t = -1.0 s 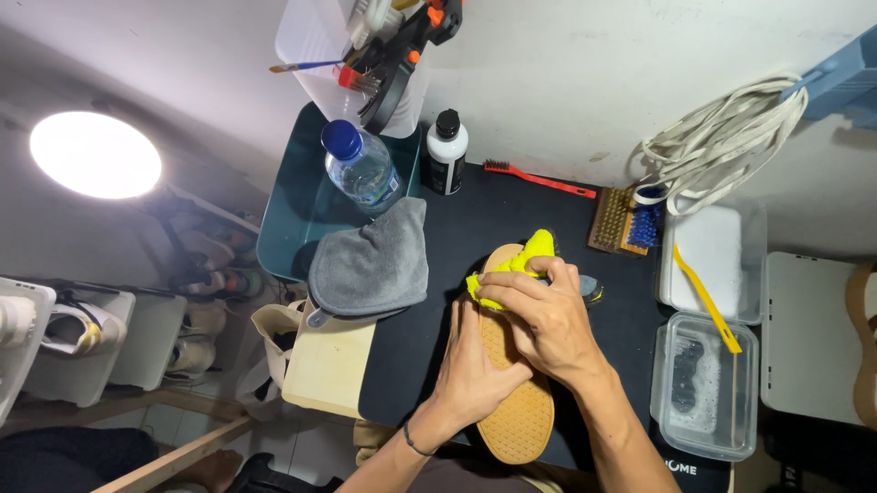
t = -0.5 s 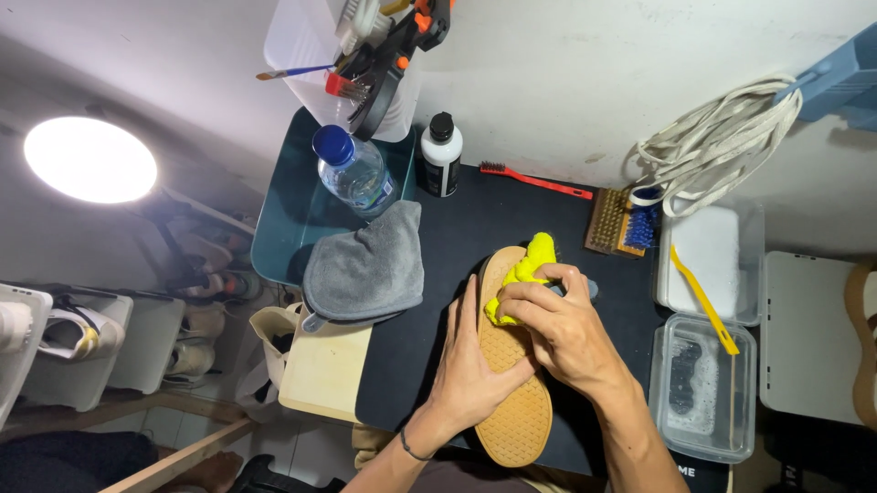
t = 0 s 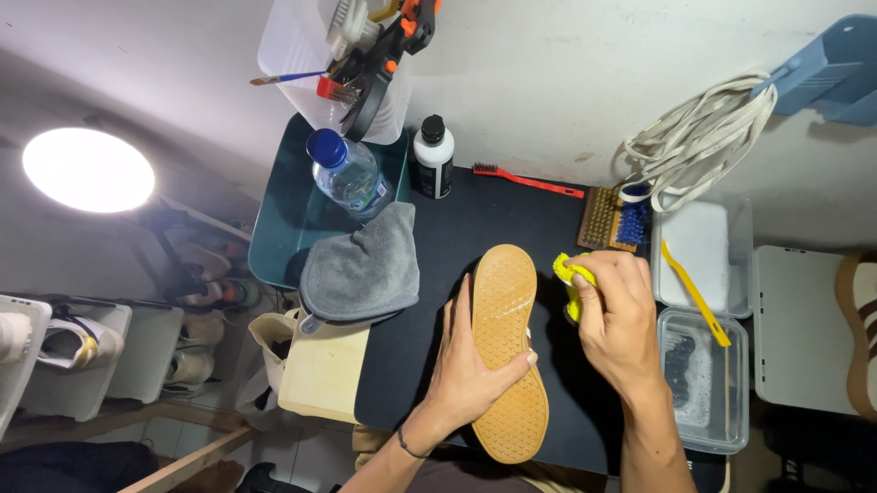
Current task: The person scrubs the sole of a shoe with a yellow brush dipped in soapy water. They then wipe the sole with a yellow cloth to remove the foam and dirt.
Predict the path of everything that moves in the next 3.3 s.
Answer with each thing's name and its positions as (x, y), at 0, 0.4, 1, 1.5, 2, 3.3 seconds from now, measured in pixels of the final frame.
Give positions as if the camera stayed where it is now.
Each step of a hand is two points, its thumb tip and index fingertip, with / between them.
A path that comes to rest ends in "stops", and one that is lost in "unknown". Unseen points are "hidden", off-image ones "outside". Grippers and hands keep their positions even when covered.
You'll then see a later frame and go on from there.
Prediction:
yellow cloth wrapped around a screwdriver: (571, 282) (550, 289) (542, 296) (561, 284) (539, 287) (542, 309)
left hand: (532, 358)/(465, 276) (471, 295)/(472, 267) (471, 255)/(502, 246) (488, 252)/(518, 256) (486, 252)/(514, 256) (480, 248)/(515, 259)
right hand: (581, 275)/(569, 266) (577, 282)/(556, 247) (542, 318)/(554, 284) (583, 300)/(588, 266) (520, 317)/(537, 288) (536, 325)/(515, 317)

